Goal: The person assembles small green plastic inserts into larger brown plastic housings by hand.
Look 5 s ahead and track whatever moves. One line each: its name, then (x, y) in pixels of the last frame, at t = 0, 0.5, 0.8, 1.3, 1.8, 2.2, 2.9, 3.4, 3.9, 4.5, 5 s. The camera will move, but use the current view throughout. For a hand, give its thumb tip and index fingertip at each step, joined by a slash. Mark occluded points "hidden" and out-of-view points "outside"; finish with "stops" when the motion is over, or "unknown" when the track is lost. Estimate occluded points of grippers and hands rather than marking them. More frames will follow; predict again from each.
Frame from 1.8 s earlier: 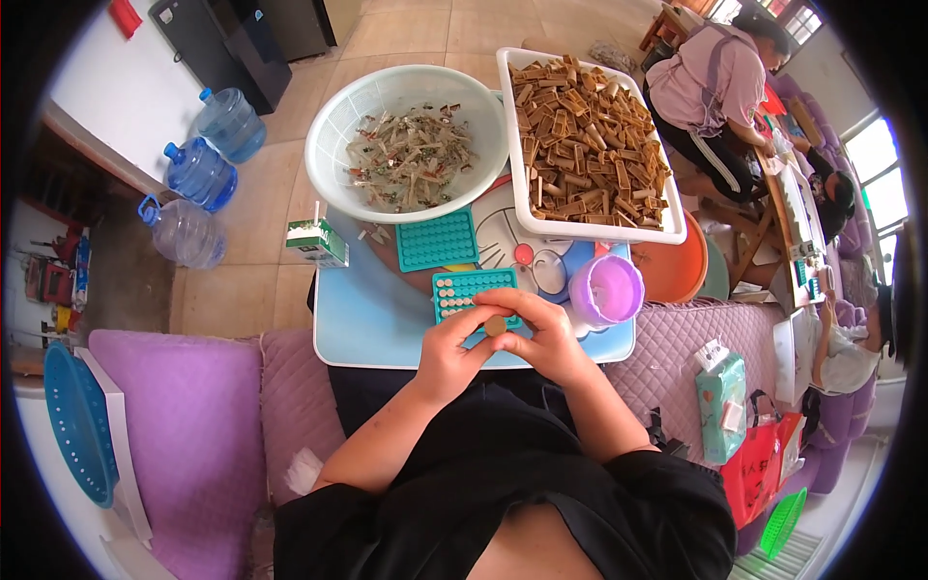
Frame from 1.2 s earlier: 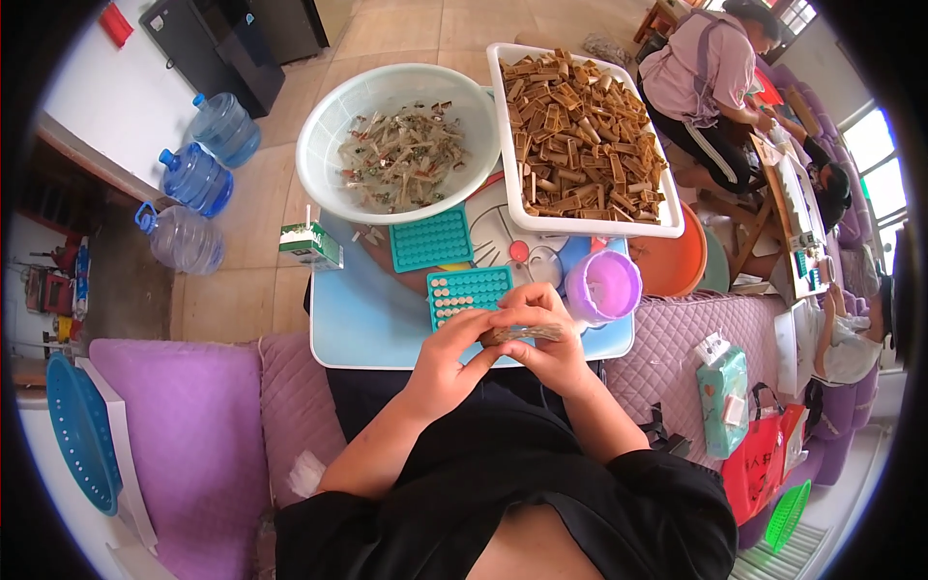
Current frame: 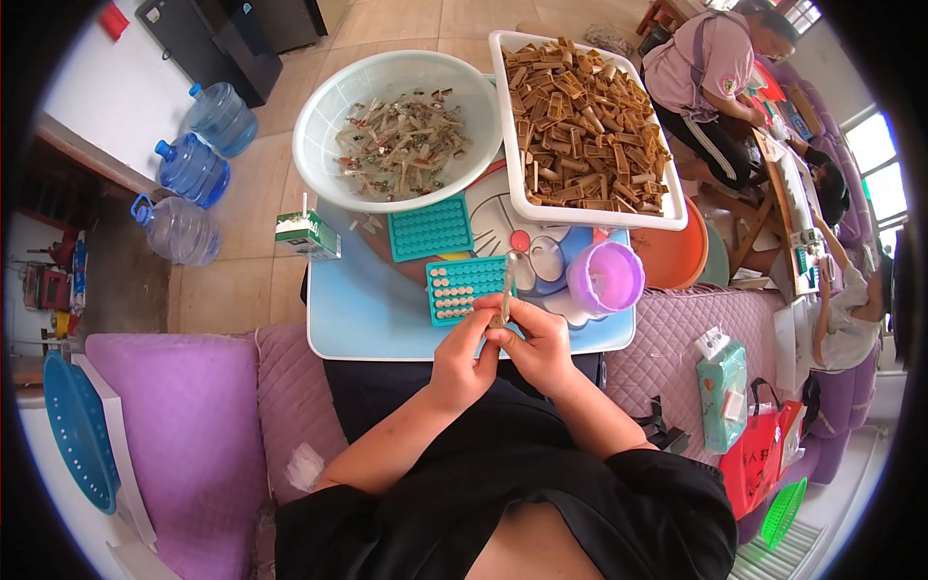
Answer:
brown cork-shaped housing with wire: (497, 325) (461, 361) (457, 355) (474, 325) (525, 301) (517, 301) (521, 307) (524, 311) (679, 274) hidden hidden
brown plastic housing half: hidden hidden hidden hidden hidden hidden hidden hidden hidden (564, 144) (479, 420)
small white pull tab: hidden hidden hidden hidden (563, 299) (549, 307) (535, 311) hidden hidden hidden hidden
left hand: (499, 334)/(494, 309) (484, 368)/(477, 358) (481, 364)/(476, 354) (491, 335)/(496, 333) (554, 303)/(552, 297) (542, 305)/(544, 299) (526, 320)/(541, 306) (529, 321)/(539, 317) (574, 219)/(581, 203) (554, 165)/(556, 157) (489, 437)/(498, 431)
right hand: (486, 332)/(484, 302) (601, 270)/(600, 264) (588, 277)/(585, 277) (618, 255)/(615, 260) (571, 305)/(571, 303) (550, 316)/(552, 307) (544, 314)/(548, 304) (542, 315)/(544, 306) (696, 274)/(693, 264) (732, 211)/(734, 199) (410, 142)/(407, 139)

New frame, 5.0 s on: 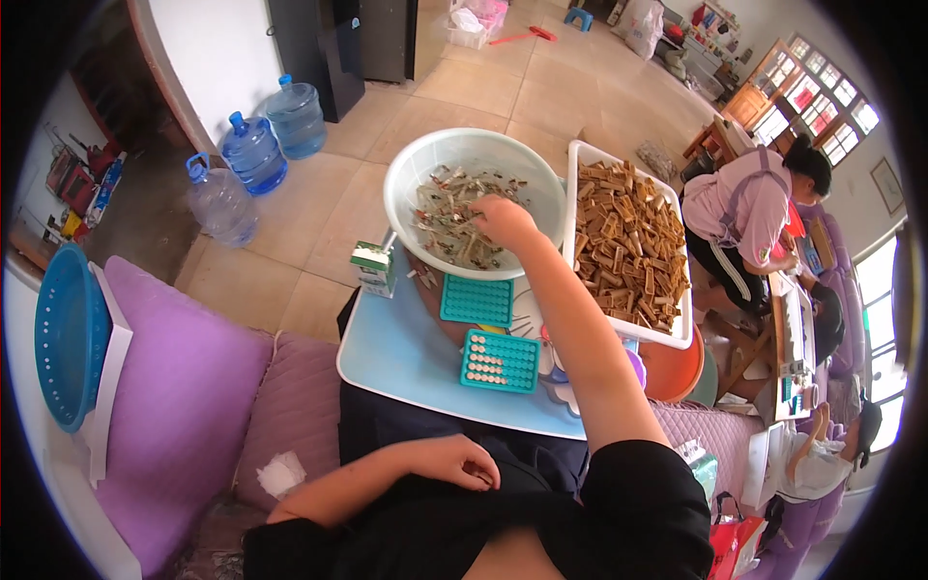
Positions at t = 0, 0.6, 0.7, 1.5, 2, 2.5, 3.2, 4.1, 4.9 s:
brown plastic housing half: (478, 473) (480, 426) (480, 417) (481, 335) (489, 355) (497, 375) (507, 365) (503, 369) (461, 365)
green circuit insert with LED wire bundle: hidden (484, 220) (487, 208) (495, 309) (540, 364) (534, 374) (534, 400) (515, 407) (473, 397)
left hand: (484, 489)/(492, 486) (495, 367)/(505, 367) (467, 351)/(475, 350) (486, 298)/(497, 309) (537, 373)/(539, 366) (527, 377)/(531, 367) (501, 365)/(513, 333) (498, 372)/(512, 347) (466, 371)/(459, 351)
right hand: (478, 219)/(475, 215) (482, 221)/(484, 215) (486, 212)/(490, 207) (523, 354)/(526, 344) (545, 372)/(556, 359) (541, 380)/(549, 367) (537, 379)/(536, 375) (509, 400)/(524, 355) (509, 379)/(511, 359)

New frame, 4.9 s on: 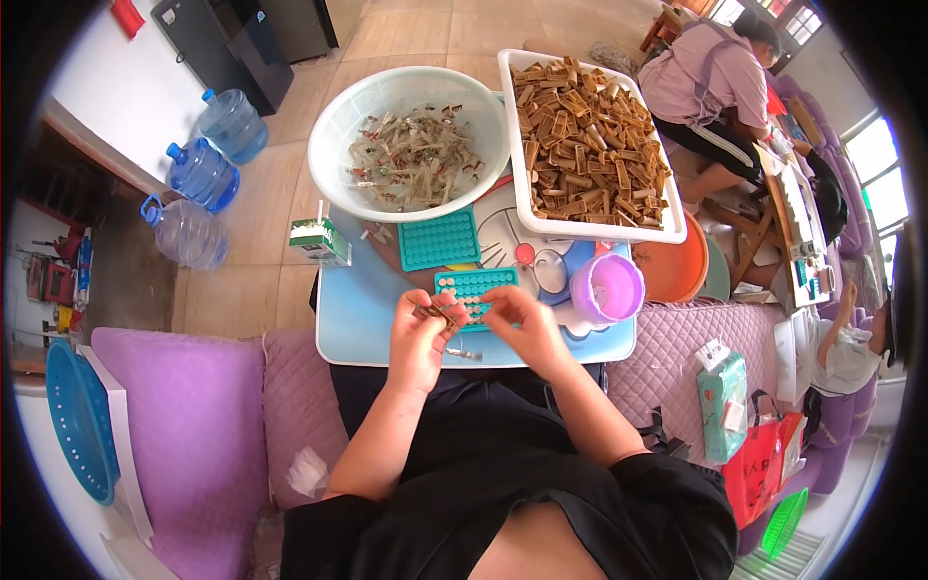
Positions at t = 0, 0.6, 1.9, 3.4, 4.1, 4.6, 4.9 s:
brown plastic housing half: (434, 315) (430, 329) (462, 333) (440, 332) (456, 332) (464, 328) (470, 331)
green circuit insert with LED wire bundle: (455, 345) (444, 362) (471, 377) (450, 373) (465, 376) (482, 362) (493, 361)
left hand: (442, 319)/(427, 300) (421, 317)/(425, 305) (451, 322)/(467, 306) (431, 319)/(446, 306) (454, 326)/(463, 303) (470, 332)/(475, 301) (459, 325)/(476, 307)
right hand: (491, 317)/(487, 295) (482, 324)/(479, 315) (478, 329)/(474, 319) (482, 301)/(477, 277) (467, 321)/(465, 309) (477, 323)/(484, 300) (476, 322)/(477, 307)

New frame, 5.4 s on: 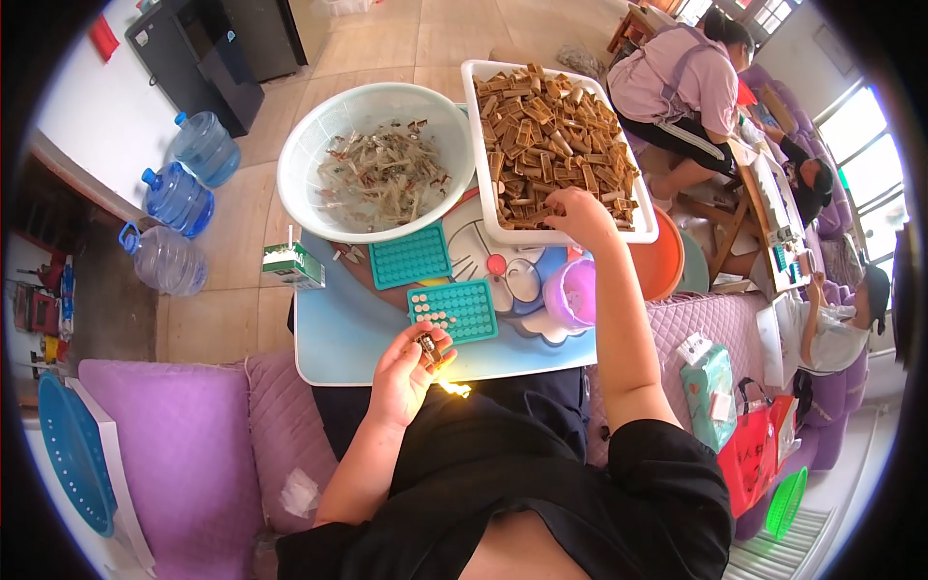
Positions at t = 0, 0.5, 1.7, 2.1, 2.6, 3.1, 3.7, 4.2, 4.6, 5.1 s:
brown plastic housing half: (428, 349) (433, 335) (446, 338) (442, 345) (441, 348) (453, 342) (460, 352) (470, 361) stops
green circuit insert with LED wire bundle: (451, 386) (459, 377) hidden (460, 386) hidden hidden (494, 382) (496, 388) (489, 381) (489, 382)
brown plastic housing cover half: (552, 212) (478, 269) (447, 332) (440, 340) (440, 346) (453, 339) (459, 349) (470, 359) stops
left hand: (413, 342)/(427, 324) (415, 328)/(433, 306) (442, 344)/(446, 313) (451, 350)/(448, 318) (457, 355)/(450, 327) (466, 348)/(457, 325) (463, 364)/(457, 334) (478, 367)/(477, 342) (484, 361)/(479, 341) (476, 361)/(479, 341)
right hand: (550, 214)/(551, 202) (508, 264)/(502, 257) (450, 352)/(461, 329) (447, 370)/(448, 345) (465, 354)/(467, 307) (450, 353)/(443, 312) (472, 364)/(469, 334) (460, 375)/(451, 332) (461, 366)/(459, 324) (461, 371)/(455, 332)

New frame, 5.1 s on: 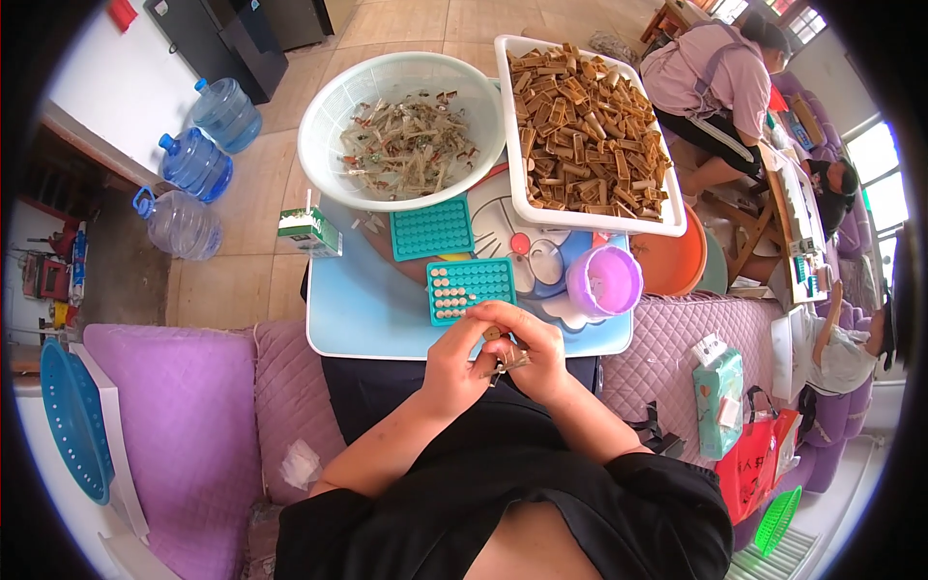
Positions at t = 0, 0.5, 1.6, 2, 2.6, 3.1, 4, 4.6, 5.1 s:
brown plastic housing half: (493, 335) (443, 352) (466, 336) (468, 331) (434, 364) (417, 377) (425, 379) (462, 342) (465, 342)
green circuit insert with LED wire bundle: (506, 365) hidden (477, 381) (463, 388) (454, 416) (441, 429) (442, 429) (468, 417) (464, 417)
brown plastic housing cover half: (493, 333) (443, 352) (466, 335) (468, 330) (434, 363) (417, 376) (425, 377) (462, 340) (465, 340)
small white pull tab: hidden hidden hidden hidden (512, 395) (501, 429) (485, 370) (471, 345) (476, 343)
left hand: (495, 342)/(500, 321) (471, 357)/(465, 344) (491, 341)/(485, 345) (500, 334)/(495, 333) (480, 375)/(476, 360) (463, 392)/(459, 375) (472, 377)/(475, 363) (466, 360)/(485, 330) (468, 359)/(484, 337)
right hand: (479, 351)/(476, 311) (599, 272)/(593, 262) (613, 280)/(612, 275) (581, 296)/(584, 271) (528, 409)/(552, 370) (517, 454)/(539, 404) (489, 380)/(480, 350) (491, 350)/(494, 340) (494, 347)/(496, 342)

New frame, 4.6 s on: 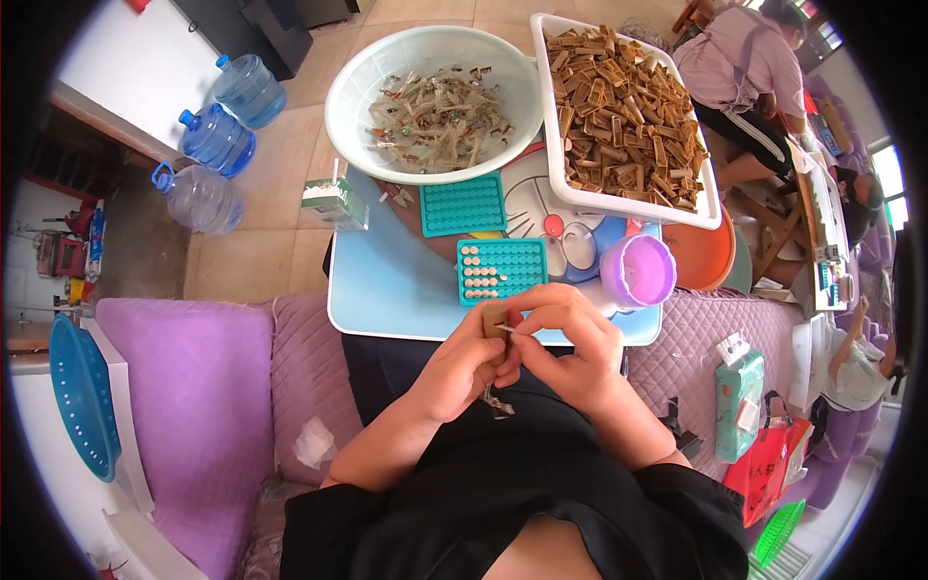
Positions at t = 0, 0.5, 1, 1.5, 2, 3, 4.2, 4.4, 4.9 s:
brown plastic housing half: (494, 323) (498, 324) (501, 312) (569, 365) (690, 275) hidden hidden hidden hidden
green circuit insert with LED wire bundle: (496, 403) (492, 403) (503, 384) (535, 414) hidden hidden hidden hidden hidden
brown plastic housing cover half: (494, 322) (498, 322) (501, 310) (569, 365) (690, 275) hidden hidden hidden hidden
brown plastic housing half: hidden hidden hidden hidden hidden (594, 178) (718, 403) (707, 407) (630, 370)
left hand: (498, 343)/(520, 313) (500, 342)/(518, 320) (508, 327)/(525, 304) (554, 371)/(580, 346) (518, 328)/(540, 323) (492, 318)/(512, 313) (700, 413)/(713, 407) (696, 413)/(701, 410) (618, 382)/(632, 384)
right hand: (526, 333)/(531, 324) (528, 331)/(532, 325) (526, 317)/(527, 305) (589, 363)/(584, 339) (701, 281)/(701, 281) (597, 187)/(597, 178) (445, 393)/(462, 406) (398, 402)/(421, 413) (410, 191)/(407, 203)

